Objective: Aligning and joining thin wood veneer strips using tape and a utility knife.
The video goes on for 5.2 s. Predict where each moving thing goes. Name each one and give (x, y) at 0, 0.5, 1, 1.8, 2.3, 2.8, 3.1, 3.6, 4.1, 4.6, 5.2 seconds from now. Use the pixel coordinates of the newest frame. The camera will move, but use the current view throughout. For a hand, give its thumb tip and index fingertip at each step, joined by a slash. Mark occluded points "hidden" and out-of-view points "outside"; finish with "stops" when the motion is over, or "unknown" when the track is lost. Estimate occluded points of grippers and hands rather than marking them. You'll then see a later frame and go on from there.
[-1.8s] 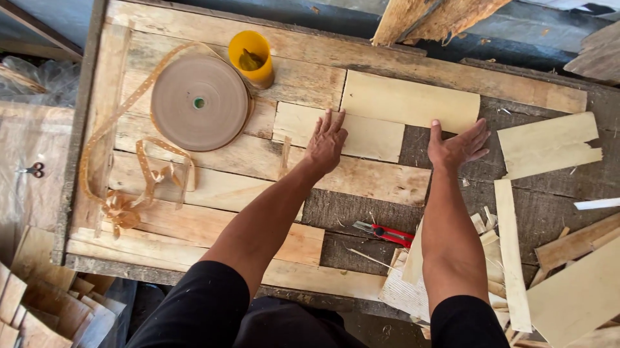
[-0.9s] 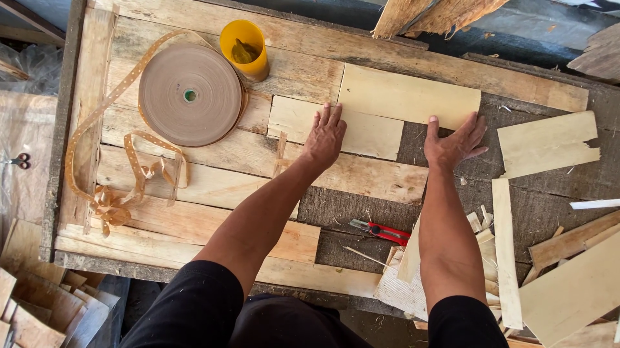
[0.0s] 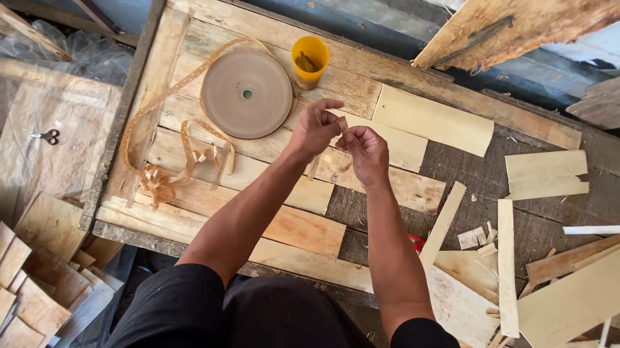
strip of brown perforated tape: (343, 135) (313, 130) (305, 112) (284, 55) (302, 65) (282, 67) (288, 67) (288, 66) (291, 64) (287, 69) (286, 67)
left hand: (344, 122)/(342, 107) (302, 92)/(291, 86) (285, 69)/(274, 60) (262, 61)/(256, 53) (266, 54)/(265, 56) (285, 70)/(265, 80) (289, 70)/(284, 79) (287, 71)/(276, 72) (279, 71)/(277, 69) (289, 78)/(287, 77) (283, 77)/(282, 77)
right hand: (347, 134)/(344, 134) (316, 168)/(316, 168) (335, 137)/(347, 118) (300, 61)/(301, 57) (300, 60)/(299, 60) (287, 67)/(294, 59) (289, 66)/(297, 57) (292, 67)/(298, 57) (294, 64)/(297, 59) (291, 68)/(299, 57) (289, 72)/(298, 62)

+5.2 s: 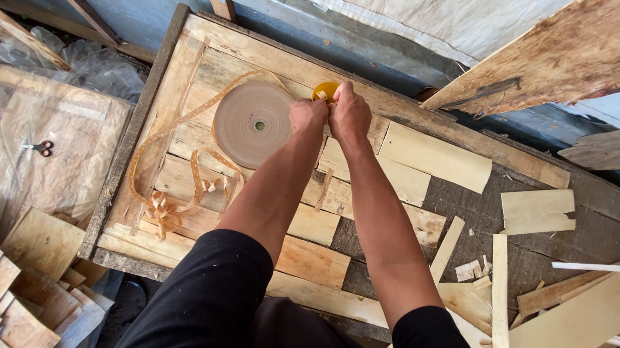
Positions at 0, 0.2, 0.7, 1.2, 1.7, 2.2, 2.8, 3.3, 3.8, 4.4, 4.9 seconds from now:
strip of brown perforated tape: (325, 99) (331, 105) (369, 96) (343, 94) (338, 100) (329, 113) (328, 116) (330, 118) (324, 109) (335, 99) (354, 96)
left hand: (320, 107)/(317, 106) (316, 102)/(315, 105) (313, 82)/(301, 85) (324, 86)/(323, 85) (322, 91)/(321, 67) (325, 94)/(332, 67) (323, 109)/(332, 69) (324, 106)/(333, 66) (314, 88)/(319, 51) (323, 77)/(311, 43) (321, 94)/(331, 55)
right hand: (329, 104)/(340, 96) (337, 104)/(346, 99) (374, 94)/(387, 95) (359, 91)/(370, 84) (354, 101)/(358, 87) (315, 118)/(326, 97) (312, 120)/(325, 98) (314, 118)/(332, 84) (322, 119)/(328, 100) (354, 107)/(367, 87) (392, 90)/(400, 81)

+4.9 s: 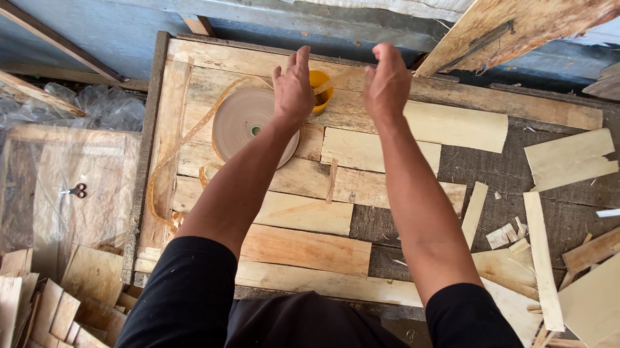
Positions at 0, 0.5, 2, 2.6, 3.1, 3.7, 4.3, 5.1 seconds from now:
strip of brown perforated tape: (334, 81) (317, 102) (300, 81) (282, 72) (214, 63) (273, 182) (327, 183) (381, 185)
left hand: (302, 87)/(302, 46) (307, 96)/(308, 48) (288, 64)/(269, 24) (263, 51)/(241, 1) (163, 34)/outside (271, 176)/(251, 139) (346, 203)/(353, 168) (383, 181)/(382, 178)
right hand: (370, 66)/(377, 55) (315, 109)/(310, 91) (308, 112)/(324, 107) (310, 111)/(321, 103) (310, 114)/(321, 107) (263, 189)/(263, 154) (317, 210)/(327, 176) (398, 162)/(400, 150)

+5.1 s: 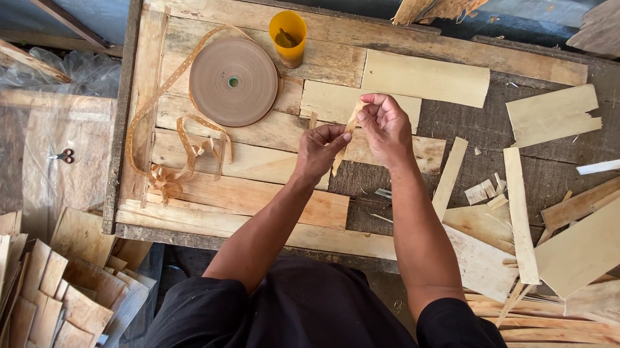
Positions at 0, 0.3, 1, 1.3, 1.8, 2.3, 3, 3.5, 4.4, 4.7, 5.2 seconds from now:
strip of brown perforated tape: (346, 138) (359, 128) (378, 77) (385, 61) (389, 58) (389, 59) (385, 61) (383, 59) (380, 58) (370, 68) (370, 68)
short piece of brown perforated tape: hidden hidden hidden hidden hidden hidden hidden hidden (365, 124) (312, 193) (269, 206)
left hand: (349, 136)/(349, 133) (354, 129)/(353, 133) (363, 93)/(361, 97) (363, 96)/(362, 100) (367, 95)/(368, 108) (366, 100)/(364, 107) (364, 100)/(359, 108) (360, 94)/(362, 109) (369, 122)/(368, 125) (304, 171)/(308, 174) (258, 194)/(259, 191)
right hand: (359, 112)/(360, 99) (370, 99)/(371, 99) (374, 53)/(374, 53) (381, 39)/(378, 41) (375, 48)/(377, 49) (377, 49)/(377, 50) (373, 50)/(380, 50) (363, 95)/(376, 55) (361, 104)/(372, 53) (378, 43)/(372, 47) (378, 35)/(368, 42)

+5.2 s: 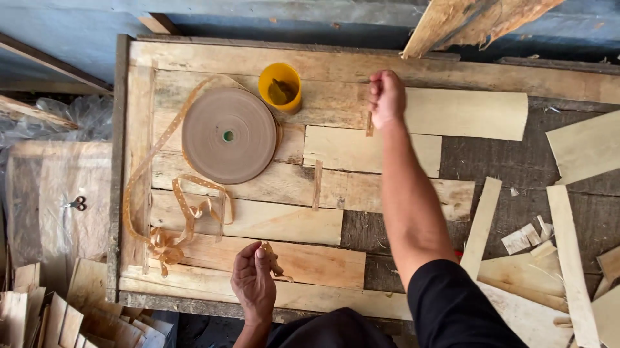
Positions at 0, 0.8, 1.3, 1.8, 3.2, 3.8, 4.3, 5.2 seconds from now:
short piece of brown perforated tape: (273, 261) (293, 209) (309, 203) (321, 163) (321, 146) (320, 140) (321, 144) (299, 142)
left hand: (261, 250)/(263, 244) (295, 204)/(277, 183) (313, 196)/(299, 176) (322, 175)/(323, 180) (322, 161)/(326, 172) (321, 159)/(325, 174) (316, 179)/(316, 189) (234, 290)/(199, 268)
right hand: (386, 67)/(377, 75) (329, 124)/(331, 125) (312, 191)/(315, 187) (324, 143)/(327, 144) (323, 121)/(329, 121) (319, 156)/(331, 122) (318, 167)/(332, 123) (349, 99)/(338, 110)

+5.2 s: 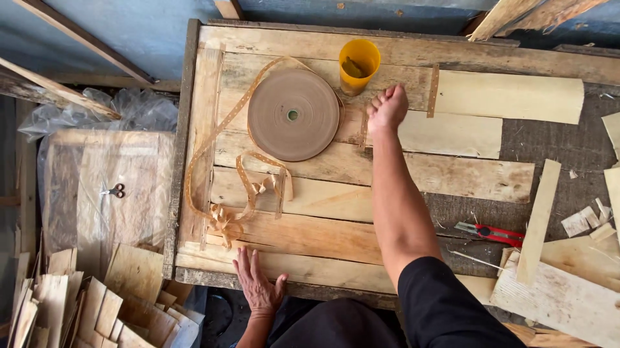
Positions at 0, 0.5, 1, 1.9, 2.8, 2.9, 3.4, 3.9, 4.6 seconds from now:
left hand: (288, 272)/(254, 251) (291, 262)/(261, 241) (288, 268)/(258, 245) (334, 279)/(313, 242) (327, 241)/(314, 214) (321, 229)/(307, 201) (315, 222)/(301, 195) (316, 221)/(302, 192) (318, 224)/(307, 192)
right hand: (398, 84)/(388, 96) (388, 93)/(384, 105) (392, 164)/(388, 164) (362, 273)/(389, 245) (352, 236)/(368, 206) (352, 237)/(367, 207) (351, 233)/(365, 205) (353, 232)/(366, 205) (379, 238)/(403, 209)

